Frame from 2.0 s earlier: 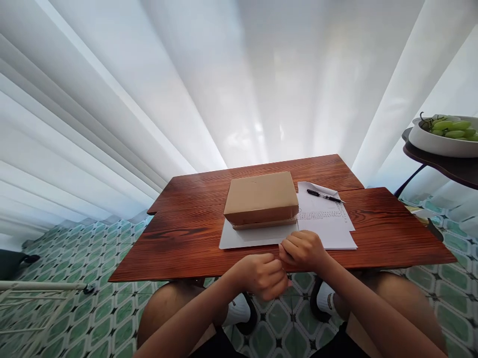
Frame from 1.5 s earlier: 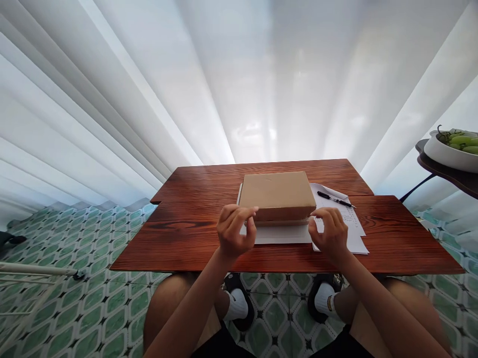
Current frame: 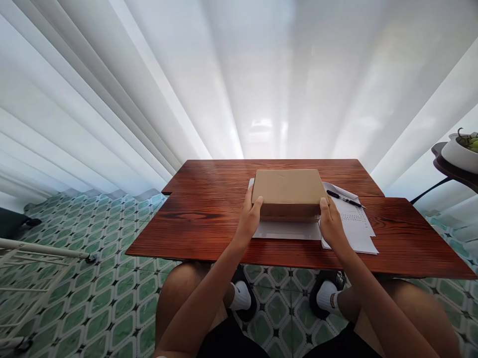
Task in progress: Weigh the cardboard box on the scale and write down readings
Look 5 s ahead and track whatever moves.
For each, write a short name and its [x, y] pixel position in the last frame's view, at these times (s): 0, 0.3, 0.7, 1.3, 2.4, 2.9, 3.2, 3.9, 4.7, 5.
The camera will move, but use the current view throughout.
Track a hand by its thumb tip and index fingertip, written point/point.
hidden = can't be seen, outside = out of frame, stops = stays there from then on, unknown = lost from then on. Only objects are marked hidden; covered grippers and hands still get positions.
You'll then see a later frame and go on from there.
brown cardboard box: [289, 193] [288, 193] [281, 190] [243, 182] [208, 196] [209, 197] [210, 197] [202, 198] stops
left hand: [260, 196]/[254, 184] [258, 196]/[252, 184] [247, 195]/[242, 180] [205, 192]/[203, 175] [169, 203]/[167, 189] [171, 202]/[168, 192] [175, 201]/[166, 192] [193, 198]/[195, 195] [340, 260]/[346, 258] [370, 272]/[380, 271]
right hand: [323, 198]/[319, 189] [323, 197]/[316, 187] [316, 198]/[313, 187] [274, 186]/[273, 179] [219, 197]/[227, 191] [218, 200]/[228, 191] [220, 203]/[228, 193] [282, 221]/[283, 230] [358, 202]/[355, 199] [359, 204]/[356, 199]

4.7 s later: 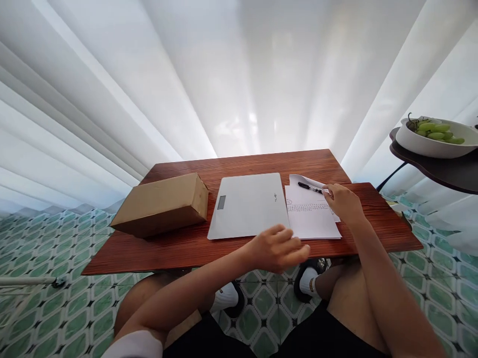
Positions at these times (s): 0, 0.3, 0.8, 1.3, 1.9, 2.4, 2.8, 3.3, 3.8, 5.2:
black pen: [313, 189] [313, 189] [313, 189] [324, 195] [339, 205] [336, 204] [338, 204] [339, 204] [327, 200] [314, 195]
left hand: [299, 252]/[304, 249] [332, 258]/[341, 255] [326, 260]/[337, 251] [325, 261]/[335, 251] [326, 262]/[335, 252] [326, 263]/[335, 252] [326, 262]/[335, 252] [325, 262]/[334, 251] [324, 262]/[335, 252] [316, 259]/[319, 254]

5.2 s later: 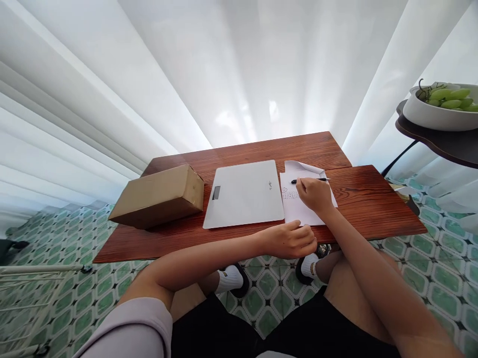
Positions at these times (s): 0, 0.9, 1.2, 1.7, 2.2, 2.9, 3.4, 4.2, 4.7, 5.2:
brown cardboard box: [158, 195] [158, 195] [158, 195] [158, 195] [168, 196] [167, 196] [161, 189] [203, 174] [240, 173] [248, 177]
left hand: [309, 245]/[312, 240] [193, 204]/[198, 193] [160, 204]/[164, 195] [110, 210]/[110, 197] [115, 209]/[110, 203] [123, 210]/[118, 204] [115, 210]/[104, 201] [162, 199]/[154, 181] [204, 190]/[194, 173] [215, 192]/[211, 179]
right hand: [299, 180]/[304, 193] [303, 187]/[310, 199] [292, 188]/[300, 200] [217, 190]/[223, 195] [177, 190]/[196, 180] [173, 193]/[181, 187] [169, 192]/[181, 179] [220, 185]/[229, 164] [267, 182]/[272, 163] [275, 183]/[276, 167]

